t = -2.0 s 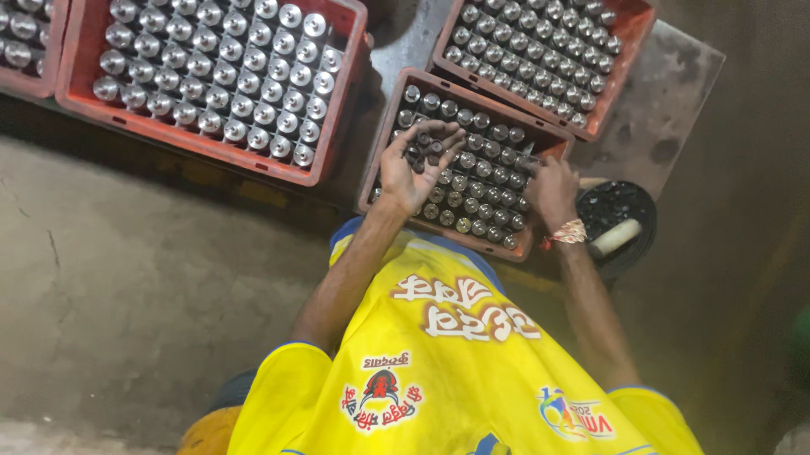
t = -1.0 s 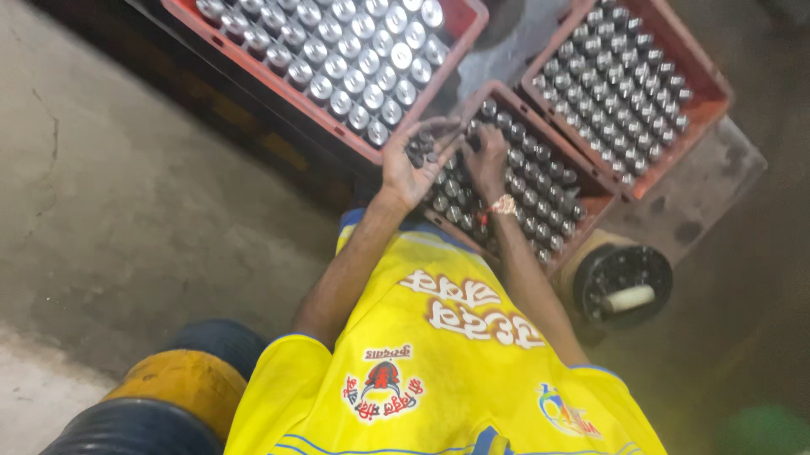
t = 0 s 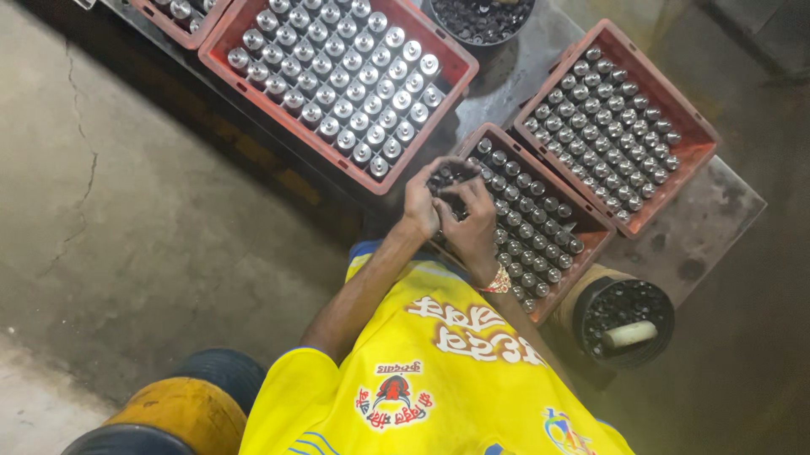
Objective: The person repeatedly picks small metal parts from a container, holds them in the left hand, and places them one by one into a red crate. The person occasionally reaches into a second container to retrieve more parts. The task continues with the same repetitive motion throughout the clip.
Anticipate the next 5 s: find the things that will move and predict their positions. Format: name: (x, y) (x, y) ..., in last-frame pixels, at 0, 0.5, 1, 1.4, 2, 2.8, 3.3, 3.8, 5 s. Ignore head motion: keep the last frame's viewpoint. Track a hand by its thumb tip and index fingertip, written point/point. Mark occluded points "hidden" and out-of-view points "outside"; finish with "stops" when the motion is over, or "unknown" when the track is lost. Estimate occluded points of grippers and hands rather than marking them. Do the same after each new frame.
handful of small dark metal parts: (445, 179) (439, 187) (436, 184) (427, 181) (433, 182) (446, 200) (429, 186) (423, 186) (442, 194)
left hand: (437, 161)/(461, 164) (430, 166)/(450, 170) (428, 165)/(448, 168) (420, 159)/(439, 161) (433, 159)/(462, 155) (447, 178)/(474, 180) (429, 167)/(456, 164) (422, 164)/(449, 162) (446, 176)/(472, 180)
right hand: (438, 200)/(445, 189) (440, 219)/(446, 213) (453, 209)/(460, 202) (465, 182)/(474, 177) (450, 188)/(452, 177) (476, 192)/(481, 184) (481, 189)/(491, 188) (472, 210)/(482, 195) (497, 203)/(507, 203)

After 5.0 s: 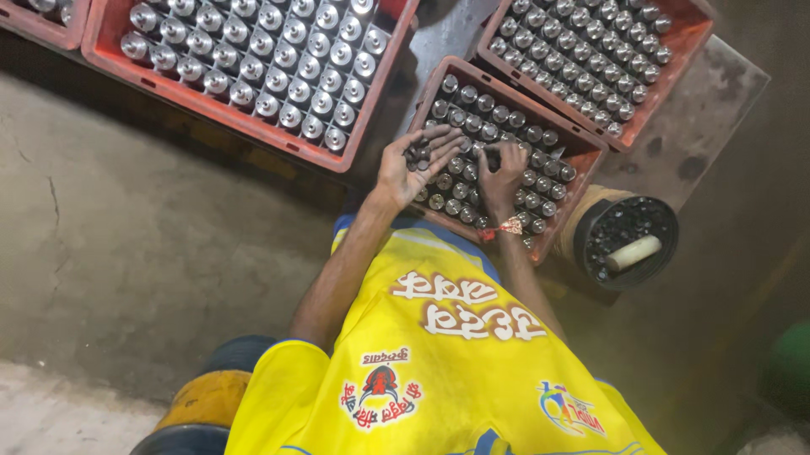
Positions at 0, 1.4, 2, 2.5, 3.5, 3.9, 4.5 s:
handful of small dark metal parts: (418, 153) (419, 153) (422, 157) (419, 158) (435, 168) (432, 174) (425, 178)
left hand: (418, 132)/(447, 129) (415, 132)/(443, 129) (423, 130)/(457, 124) (425, 136)/(454, 132) (439, 140)/(467, 145) (441, 150)/(472, 158) (435, 155)/(463, 161)
right hand: (479, 148)/(489, 146) (494, 157)/(505, 157) (451, 155)/(456, 146) (510, 169)/(523, 170) (461, 173)/(465, 160) (501, 179)/(508, 171) (526, 179)/(537, 181)

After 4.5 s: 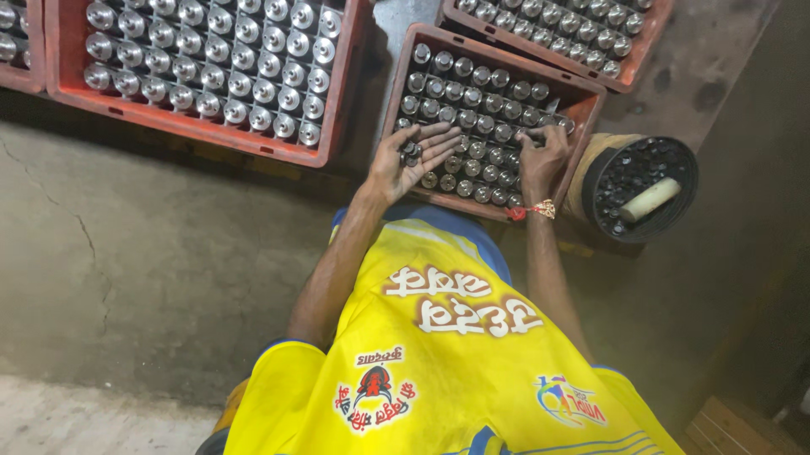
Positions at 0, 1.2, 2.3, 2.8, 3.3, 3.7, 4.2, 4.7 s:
handful of small dark metal parts: (410, 152) (412, 146) (420, 137) (420, 140) (426, 143) (414, 138) (408, 137) (410, 146)
left hand: (415, 126)/(447, 127) (418, 119)/(452, 119) (419, 110)/(448, 112) (420, 110)/(440, 120) (422, 118)/(448, 123) (411, 114)/(430, 117) (404, 111)/(425, 114) (406, 119)/(437, 111)
right hand: (521, 134)/(532, 134) (528, 148)/(540, 144) (420, 162)/(424, 146) (421, 161)/(427, 149) (428, 160)/(436, 150) (551, 146)/(560, 141) (549, 174)/(560, 153) (420, 145)/(422, 129)

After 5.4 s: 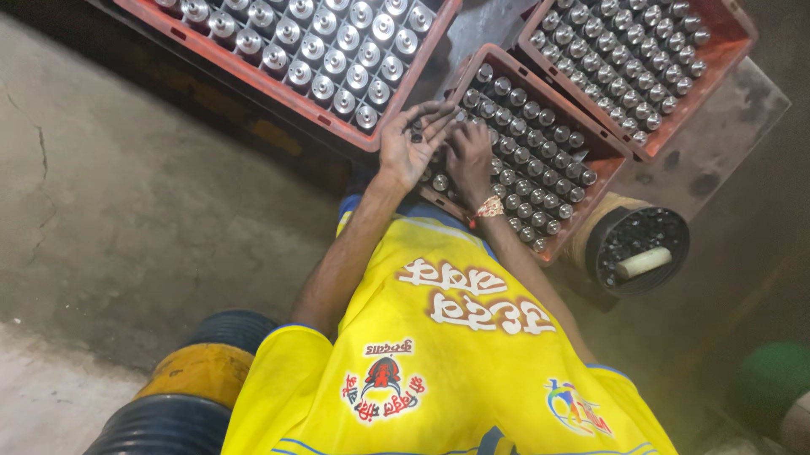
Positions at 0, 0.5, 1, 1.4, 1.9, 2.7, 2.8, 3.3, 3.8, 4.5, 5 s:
handful of small dark metal parts: (416, 133) (432, 136) (435, 133) (431, 135) (444, 147) (443, 137) hidden hidden hidden hidden hidden
left hand: (415, 104)/(440, 101) (434, 107)/(465, 105) (436, 110)/(454, 111) (428, 110)/(454, 112) (450, 115)/(482, 124) (443, 112)/(470, 119) (451, 113)/(477, 121) (460, 123)/(489, 135) (449, 127)/(474, 132) (490, 27)/(519, 32) outside
right hand: (443, 144)/(448, 127) (442, 148)/(447, 138) (468, 148)/(476, 142) (460, 163)/(466, 149) (480, 148)/(486, 141) (482, 158)/(486, 147) (470, 152)/(475, 142) (462, 170)/(471, 162) (489, 174)/(501, 167) (510, 197)/(514, 193) (518, 203)/(520, 199)

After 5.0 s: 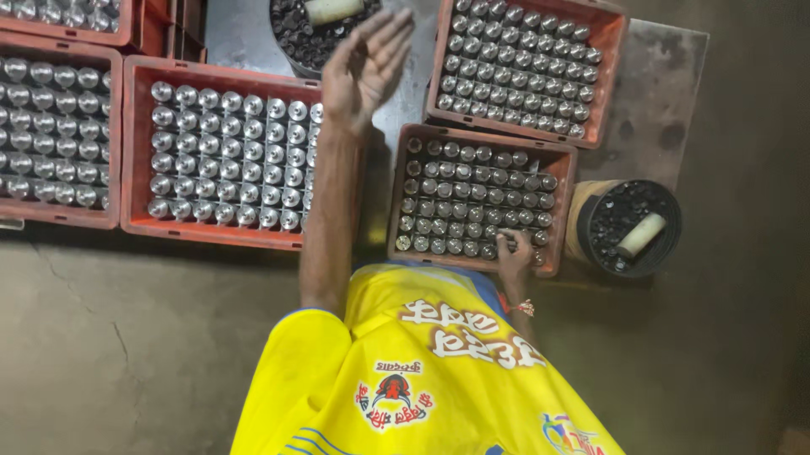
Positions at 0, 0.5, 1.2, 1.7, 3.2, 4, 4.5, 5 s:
handful of small dark metal parts: hidden hidden hidden hidden hidden (392, 116) (430, 186) (445, 191)
left hand: (353, 30)/(391, 13) (216, 34)/(212, 10) (328, 9)/outside (365, 35)/outside outside (390, 80)/(394, 91) (419, 161)/(430, 173) (431, 170)/(446, 167)
right hand: (500, 231)/(501, 226) (499, 227)/(501, 222) (490, 204)/(494, 201) (490, 210)/(494, 208) (498, 212)/(502, 208) (486, 171)/(483, 166) (448, 189)/(451, 184) (462, 208)/(466, 201)

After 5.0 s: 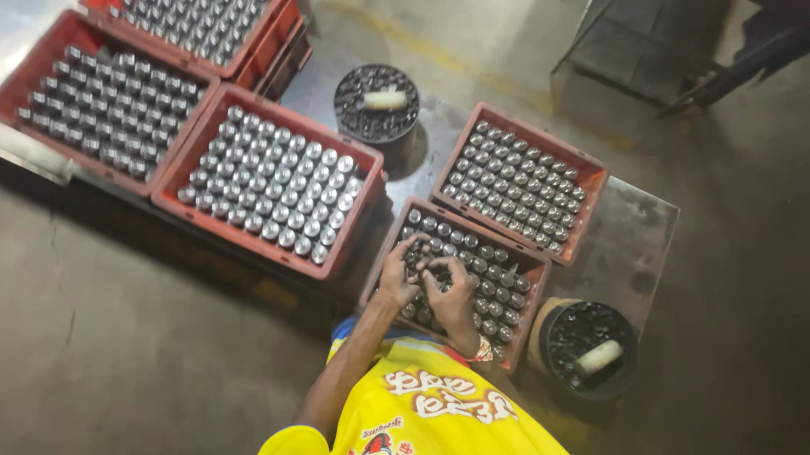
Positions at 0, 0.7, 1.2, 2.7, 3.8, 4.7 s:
handful of small dark metal parts: (418, 259) (393, 234) (398, 238) (344, 263) stops
left hand: (411, 238)/(423, 239) (392, 216)/(403, 221) (395, 218)/(404, 221) (337, 246)/(347, 247) stops
right hand: (424, 272)/(429, 267) (396, 250)/(400, 246) (419, 252)/(422, 249) (401, 296)/(403, 293) (392, 282)/(401, 279) (392, 280)/(397, 278)

